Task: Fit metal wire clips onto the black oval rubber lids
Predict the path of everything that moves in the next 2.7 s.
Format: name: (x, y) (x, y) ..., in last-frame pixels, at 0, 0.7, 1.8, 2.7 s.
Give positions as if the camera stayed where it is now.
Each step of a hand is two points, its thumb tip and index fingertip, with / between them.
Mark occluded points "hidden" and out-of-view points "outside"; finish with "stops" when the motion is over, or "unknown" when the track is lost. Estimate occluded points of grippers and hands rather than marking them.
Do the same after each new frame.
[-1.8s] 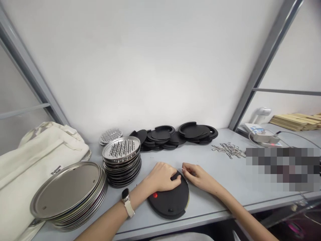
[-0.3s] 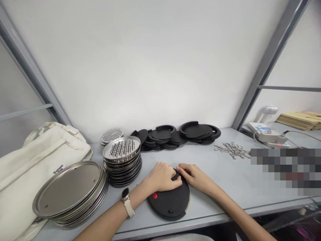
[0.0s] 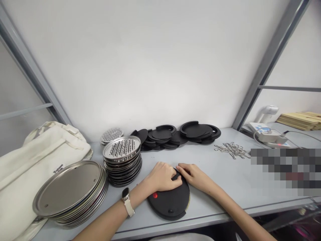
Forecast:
left hand: (179, 178)/(170, 182) (178, 173)/(175, 169) (179, 169)/(177, 170) (179, 169)/(175, 172)
right hand: (177, 167)/(184, 177) (179, 165)/(182, 173) (180, 165)/(181, 169) (180, 165)/(181, 170)

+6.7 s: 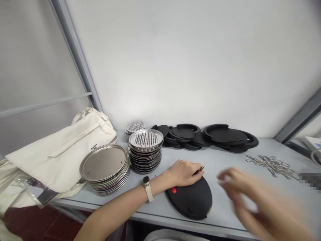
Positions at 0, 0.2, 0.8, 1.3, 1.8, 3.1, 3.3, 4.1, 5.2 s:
metal wire clip: (202, 168) (202, 167) (210, 169) (209, 172) (212, 169) hidden hidden hidden (202, 170)
left hand: (202, 174)/(197, 173) (201, 172)/(196, 173) (203, 179)/(194, 176) (202, 180)/(195, 178) (201, 182)/(195, 181) (201, 182)/(194, 180) (201, 181)/(194, 180) (200, 179)/(194, 177) (200, 176)/(195, 176)
right hand: (209, 178)/(204, 166) (209, 162)/(205, 160) (212, 161)/(212, 170) (213, 161)/(212, 170) (215, 159)/(214, 167) (202, 172)/(208, 183) (201, 171)/(207, 182) (203, 172)/(207, 183) (205, 173)/(212, 181)

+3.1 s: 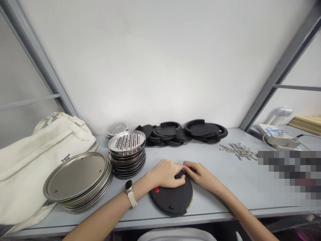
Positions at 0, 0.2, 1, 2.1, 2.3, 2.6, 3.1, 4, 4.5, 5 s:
left hand: (183, 176)/(177, 176) (183, 176)/(177, 176) (182, 174)/(176, 173) (182, 171)/(177, 172) (182, 172)/(177, 172) (183, 172)/(178, 172) (183, 173)/(178, 172) (182, 172)/(178, 168) (182, 172)/(181, 168) (181, 172)/(182, 172)

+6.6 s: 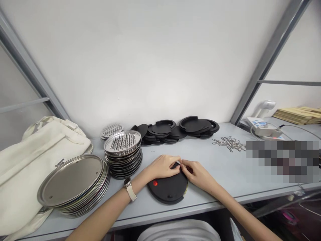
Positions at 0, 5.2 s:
left hand: (178, 168)/(178, 168) (141, 192)/(144, 191)
right hand: (181, 165)/(182, 172) (167, 217)/(159, 178)

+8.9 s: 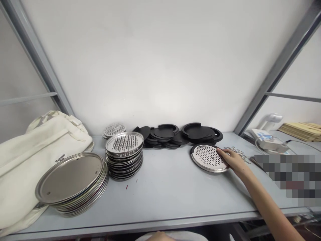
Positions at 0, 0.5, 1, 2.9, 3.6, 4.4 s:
plain silver metal plate: (71, 177) (71, 177) (71, 177) hidden (173, 185) (173, 185)
right hand: (217, 148)/(219, 152) (219, 151)/(219, 151) (207, 154)/(206, 153) (186, 171)/(181, 169) (191, 166)/(188, 165) (188, 169)/(184, 169)

